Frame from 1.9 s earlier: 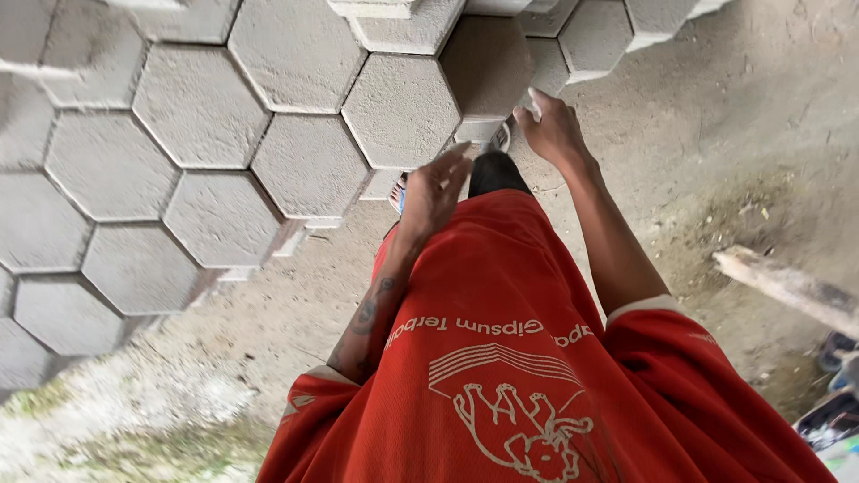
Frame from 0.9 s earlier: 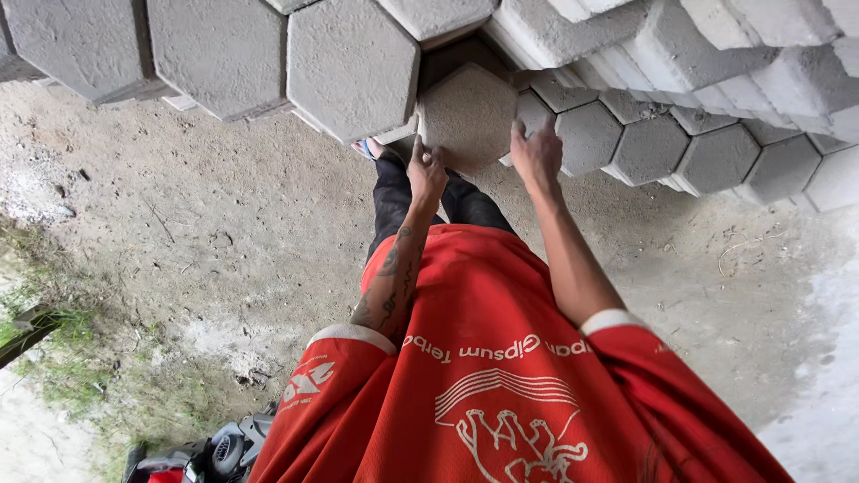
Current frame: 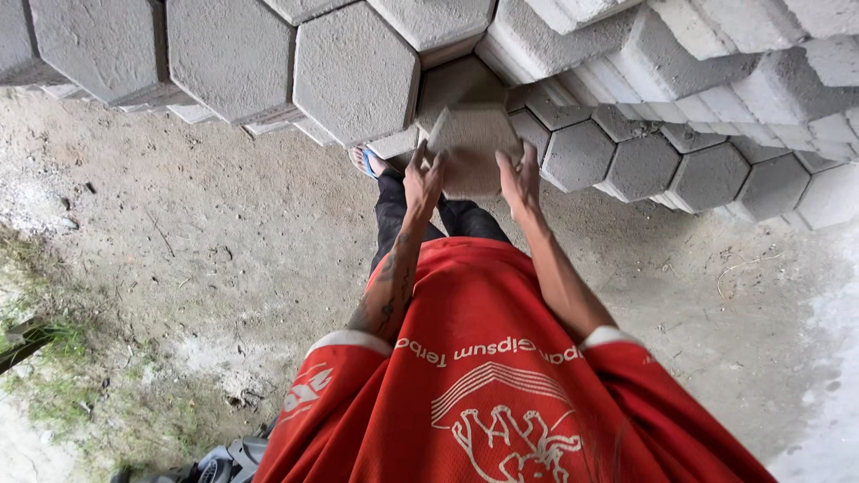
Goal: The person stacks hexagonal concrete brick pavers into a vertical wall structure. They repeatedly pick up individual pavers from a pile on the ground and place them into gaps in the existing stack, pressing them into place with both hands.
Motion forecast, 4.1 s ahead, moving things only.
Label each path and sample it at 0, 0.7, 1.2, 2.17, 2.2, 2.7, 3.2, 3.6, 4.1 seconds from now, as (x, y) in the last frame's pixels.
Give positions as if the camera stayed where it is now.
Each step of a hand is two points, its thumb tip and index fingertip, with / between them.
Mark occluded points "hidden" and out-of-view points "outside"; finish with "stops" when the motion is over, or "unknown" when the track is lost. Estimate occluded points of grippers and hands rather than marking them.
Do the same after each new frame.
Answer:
brownish-grey hexagonal concrete paver: (472, 148) (419, 64) outside outside outside outside stops
brownish-grey hexagonal concrete paver: (458, 86) (458, 86) (458, 86) (458, 86) (458, 86) (458, 86) (458, 86) (458, 86) (461, 106)
left hand: (443, 150)/(425, 140) (343, 45)/(321, 0) outside outside outside (320, 9)/outside (421, 210)/(429, 196) (442, 214)/(442, 201) (444, 171)/(441, 173)
right hand: (499, 150)/(521, 141) (476, 133)/(531, 94) (391, 1)/outside outside outside (426, 35)/outside (455, 200)/(462, 185) (477, 212)/(479, 195) (495, 125)/(502, 129)

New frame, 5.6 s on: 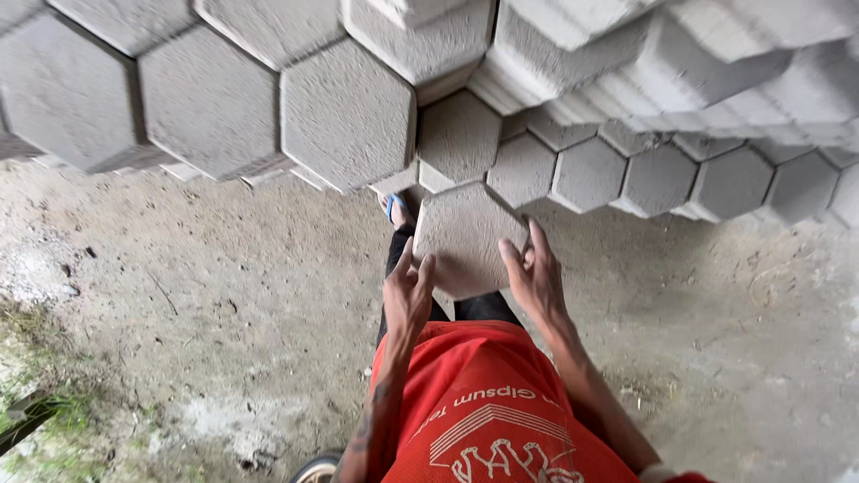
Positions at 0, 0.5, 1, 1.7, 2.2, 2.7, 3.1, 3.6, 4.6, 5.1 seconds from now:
brownish-grey hexagonal concrete paver: (467, 239) (389, 106) hidden hidden outside hidden outside outside hidden hidden
left hand: (429, 256)/(409, 239) (236, 94)/(196, 0) unknown
right hand: (501, 240)/(528, 219) (503, 209)/(611, 103) outside outside outside outside outside (262, 17)/outside outside outside

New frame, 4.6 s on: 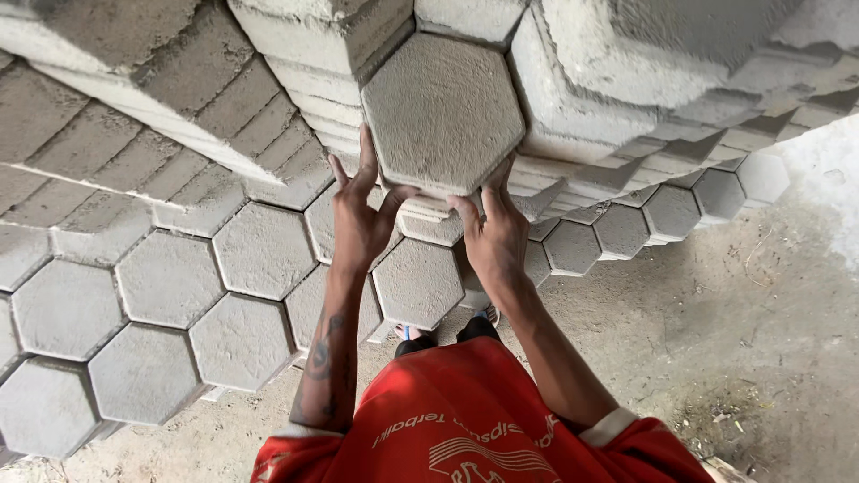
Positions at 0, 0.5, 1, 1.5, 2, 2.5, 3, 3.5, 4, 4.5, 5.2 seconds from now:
brownish-grey hexagonal concrete paver: (443, 114) (450, 132) (446, 135) (441, 169) (441, 116) (443, 127) stops
brownish-grey hexagonal concrete paver: (478, 268) (478, 268) (478, 268) (478, 268) (478, 268) (478, 268) (478, 268) (478, 268) (484, 265) (487, 283) (544, 369)
left hand: (421, 191)/(366, 128) (386, 139)/(327, 113) (393, 160)/(353, 122) (445, 265)/(370, 201) (424, 196)/(359, 132) (412, 212)/(369, 164) (479, 321)/(483, 301) (490, 328)/(487, 326) (479, 302)/(471, 301) (467, 304)/(452, 301) (528, 377)/(514, 374)
right hand: (455, 197)/(485, 162) (475, 234)/(516, 181) (476, 235)/(478, 226) (463, 259)/(514, 203) (451, 197)/(493, 161) (488, 224)/(508, 187) (530, 303)/(535, 283) (522, 284)/(529, 280) (503, 271)/(507, 274) (500, 268)/(510, 253) (565, 359)/(567, 356)

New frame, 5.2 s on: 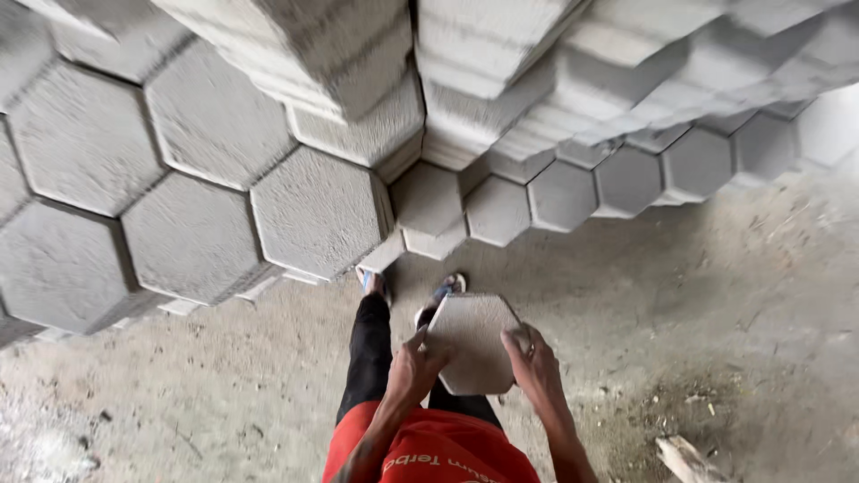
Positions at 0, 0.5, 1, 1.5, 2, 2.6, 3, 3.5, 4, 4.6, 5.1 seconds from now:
brownish-grey hexagonal concrete paver: (472, 343) (338, 293) hidden outside outside outside stops
grey hexagonal concrete paver: (428, 199) (428, 199) (428, 199) (428, 199) (428, 199) (428, 199) (428, 199) (428, 199) (431, 189) (433, 237) (439, 268)
left hand: (452, 350)/(438, 341) (236, 336)/(215, 233) unknown
right hand: (505, 333)/(512, 326) (423, 343)/(467, 253) unknown

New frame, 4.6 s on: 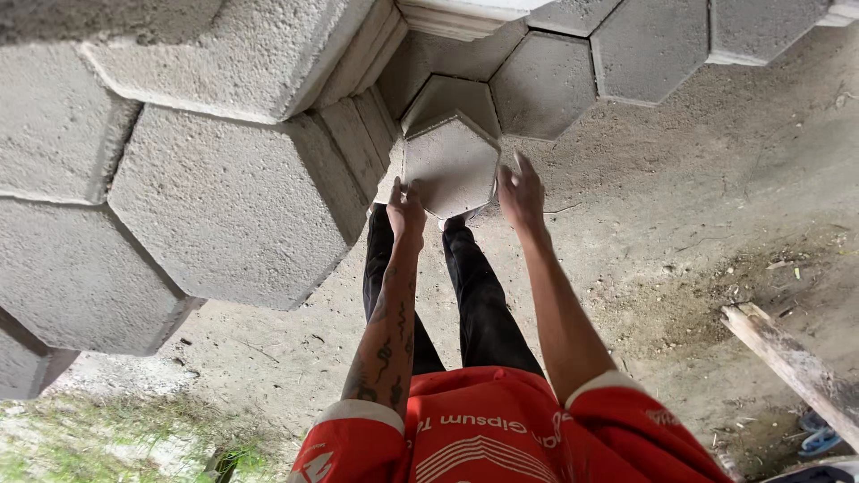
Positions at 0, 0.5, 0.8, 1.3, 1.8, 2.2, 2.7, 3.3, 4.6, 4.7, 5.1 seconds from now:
grey hexagonal concrete paver: (451, 166) (465, 219) (503, 352) hidden hidden hidden hidden hidden hidden hidden hidden
light grey hexagonal concrete paver: (221, 204) (221, 204) (221, 204) (221, 204) (221, 204) (221, 204) (221, 204) (221, 204) (235, 218) (255, 258) (292, 275)
left hand: (411, 184)/(397, 178) (433, 232)/(419, 211) (457, 344)/(433, 300) unknown
right hand: (500, 168)/(509, 156) (500, 209)/(509, 201) (565, 359)/(571, 324) unknown

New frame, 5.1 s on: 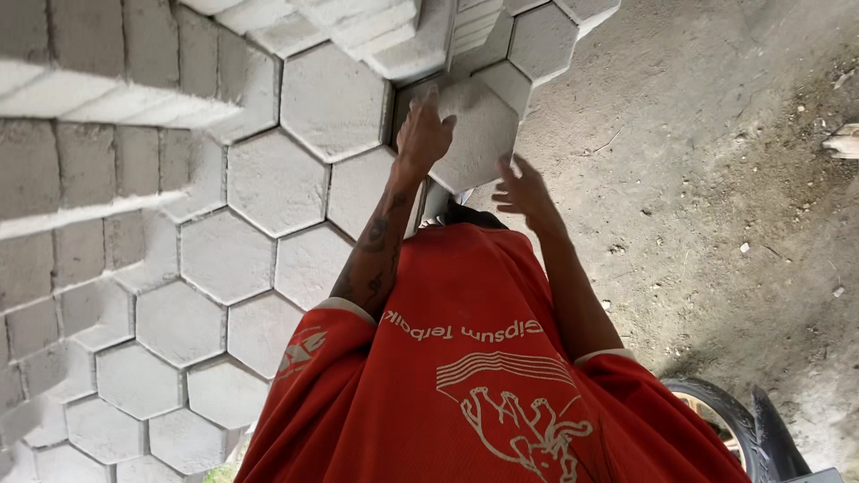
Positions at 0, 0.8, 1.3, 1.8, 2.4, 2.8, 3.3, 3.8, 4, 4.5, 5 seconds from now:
light grey hexagonal concrete paver: (470, 134) (438, 118) (291, 129) (280, 105) (269, 66) (267, 63) (275, 78) stops
brownish-grey hexagonal concrete paver: hidden hidden (418, 98) (418, 98) (418, 98) (418, 98) (422, 118) (460, 132) (470, 138) (484, 138) (349, 125)
left hand: (453, 113)/(432, 78) (425, 104)/(395, 81) (244, 133)/(239, 136) (245, 138)/(230, 124) (239, 121)/(255, 122) (233, 112)/(249, 131) (336, 146)/(324, 182) (451, 133)/(443, 117) (452, 117)/(430, 93) (470, 109)/(446, 96) (285, 123)/(273, 119)
right hand: (499, 157)/(510, 153) (464, 125)/(484, 124) (314, 111)/(331, 94) (292, 98)/(306, 68) (321, 93)/(324, 96) (318, 84)/(328, 83) (455, 69)/(454, 61) (495, 131)/(495, 144) (494, 152)/(508, 146) (513, 150)/(523, 146) (376, 118)/(401, 92)

